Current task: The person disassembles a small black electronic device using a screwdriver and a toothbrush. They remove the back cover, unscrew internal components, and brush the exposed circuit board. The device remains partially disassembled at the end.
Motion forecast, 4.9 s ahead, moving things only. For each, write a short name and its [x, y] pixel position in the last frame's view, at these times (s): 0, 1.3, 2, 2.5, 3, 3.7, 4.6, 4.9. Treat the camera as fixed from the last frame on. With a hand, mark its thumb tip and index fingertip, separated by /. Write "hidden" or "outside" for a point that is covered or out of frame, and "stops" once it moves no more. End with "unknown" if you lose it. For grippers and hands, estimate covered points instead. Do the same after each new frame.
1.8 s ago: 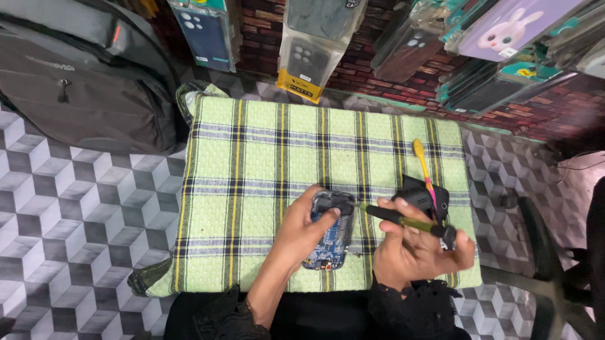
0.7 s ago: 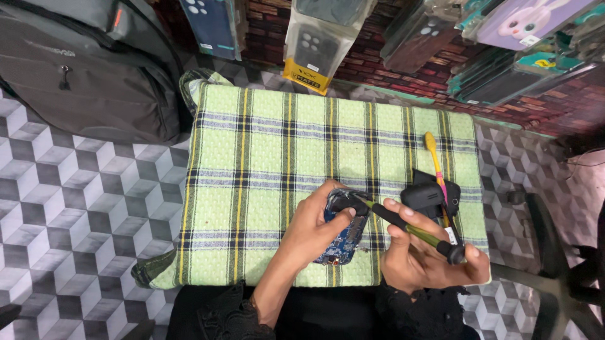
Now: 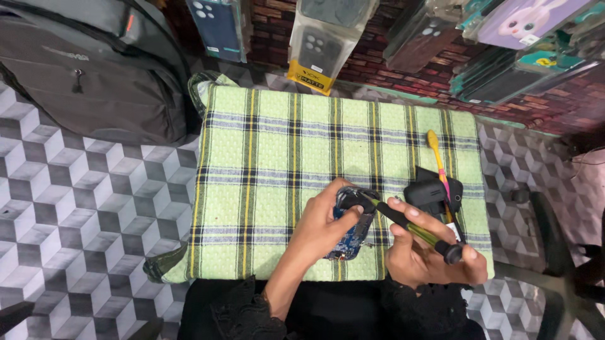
right hand: [403, 223]/[460, 245] [388, 233]/[453, 256] [396, 232]/[448, 251] [406, 236]/[457, 253] [405, 224]/[455, 241] [410, 230]/[470, 246] [402, 221]/[466, 246] [397, 221]/[466, 249]

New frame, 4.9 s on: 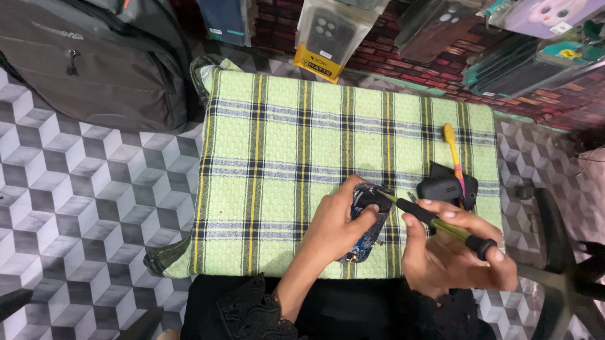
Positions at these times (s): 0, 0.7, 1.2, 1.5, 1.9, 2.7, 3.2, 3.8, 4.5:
opened black phone with blue circuit board: [364, 224] [361, 221] [359, 221] [359, 221] [360, 222] [358, 223] [358, 223] [359, 223] [378, 216]
green and black screwdriver: [434, 221] [426, 214] [432, 211] [426, 214] [425, 217] [427, 211] [425, 219] [422, 204] [418, 207]
left hand: [375, 209]/[372, 196] [372, 205]/[368, 190] [371, 205]/[367, 192] [369, 206]/[365, 189] [370, 207]/[367, 190] [370, 206]/[365, 191] [370, 206]/[367, 192] [374, 207]/[368, 191] [394, 215]/[376, 196]
right hand: [409, 218]/[488, 250] [399, 217]/[470, 238] [412, 210]/[484, 226] [412, 211]/[479, 232] [407, 213]/[468, 238] [403, 210]/[478, 220] [409, 223]/[480, 243] [384, 195]/[421, 171] [394, 201]/[418, 176]

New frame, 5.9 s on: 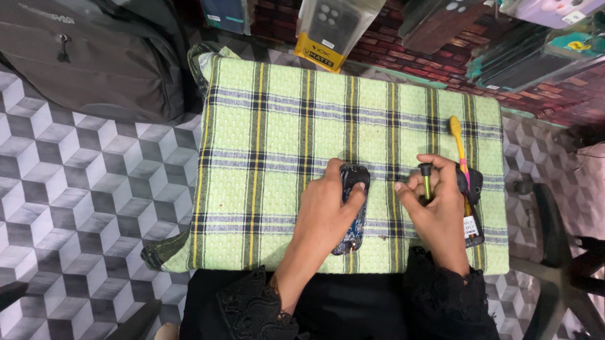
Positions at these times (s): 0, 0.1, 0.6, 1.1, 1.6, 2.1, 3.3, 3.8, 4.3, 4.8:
green and black screwdriver: [427, 187] [433, 184] [439, 212] [444, 220] [441, 220] [434, 215] [433, 211] [432, 212] [441, 206] [430, 217]
left hand: [361, 183]/[343, 165] [359, 186]/[342, 169] [356, 190]/[355, 182] [360, 194]/[359, 183] [362, 194]/[360, 184] [360, 196]/[358, 184] [361, 193]/[357, 183] stops
right hand: [401, 186]/[421, 159] [412, 181]/[431, 154] [445, 212]/[490, 232] [451, 224]/[498, 247] [451, 226]/[497, 248] [423, 211]/[488, 239] [432, 216]/[492, 237] [418, 217]/[486, 237] [438, 209]/[501, 226] [424, 214]/[482, 245]

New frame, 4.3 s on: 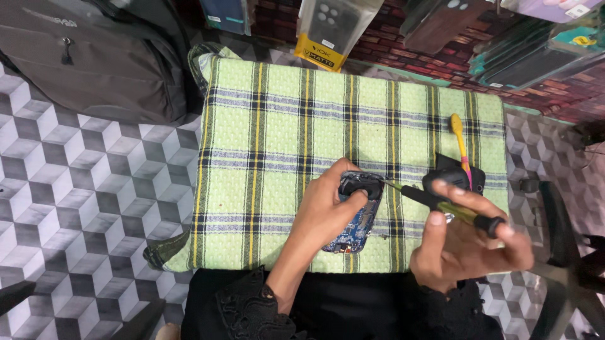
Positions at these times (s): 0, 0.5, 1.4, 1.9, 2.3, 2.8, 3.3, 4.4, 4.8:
green and black screwdriver: [441, 204] [429, 216] [435, 214] [443, 209] [440, 210] [444, 207] [438, 181] [420, 182] [447, 172]
right hand: [438, 207]/[501, 225] [425, 213]/[482, 244] [421, 218]/[493, 247] [436, 216]/[496, 232] [428, 209]/[503, 235] [425, 206]/[504, 232] [422, 181]/[481, 184] [392, 185]/[430, 153] [406, 177]/[407, 179]

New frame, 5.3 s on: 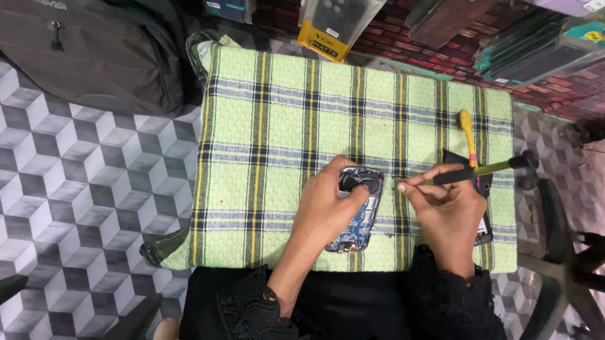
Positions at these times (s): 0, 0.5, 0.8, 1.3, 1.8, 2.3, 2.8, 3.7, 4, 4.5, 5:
opened black phone with blue circuit board: [354, 210] [355, 209] [359, 212] [368, 229] [368, 229] [367, 228] stops
green and black screwdriver: [473, 172] [499, 156] [517, 170] [478, 188] [448, 199] [445, 205] [441, 207] [418, 209] [425, 208] [420, 206] [419, 209]
left hand: [363, 187]/[358, 173] [362, 189]/[359, 176] [368, 193]/[365, 180] [384, 217]/[378, 199] [383, 213]/[377, 193] [382, 213]/[375, 194] [382, 213]/[376, 196] [375, 208]/[368, 190] stops
right hand: [407, 183]/[423, 175] [482, 175]/[461, 183] [450, 174]/[496, 166] [427, 189]/[550, 196] [404, 195]/[512, 212] [402, 200]/[509, 224] [395, 202]/[499, 230] [407, 215]/[465, 222] [422, 212]/[477, 224] [408, 209]/[476, 220] [403, 212]/[469, 221]

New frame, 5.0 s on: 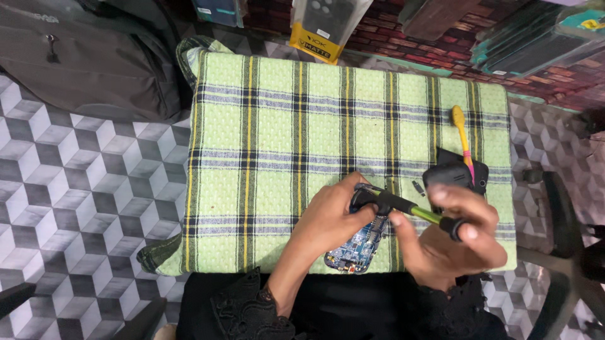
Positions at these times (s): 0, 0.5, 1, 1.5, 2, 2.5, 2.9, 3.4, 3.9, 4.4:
green and black screwdriver: [412, 209] [421, 205] [419, 204] [422, 206] [419, 207] [421, 204] [420, 204] [422, 204] [421, 209] [433, 209]
right hand: [397, 212]/[461, 220] [419, 211]/[477, 208] [400, 209]/[467, 217] [407, 213]/[473, 215] [397, 211]/[466, 215] [409, 211]/[478, 210] [410, 212]/[476, 216] [409, 208]/[476, 209] [409, 213]/[478, 216] [421, 213]/[498, 217]

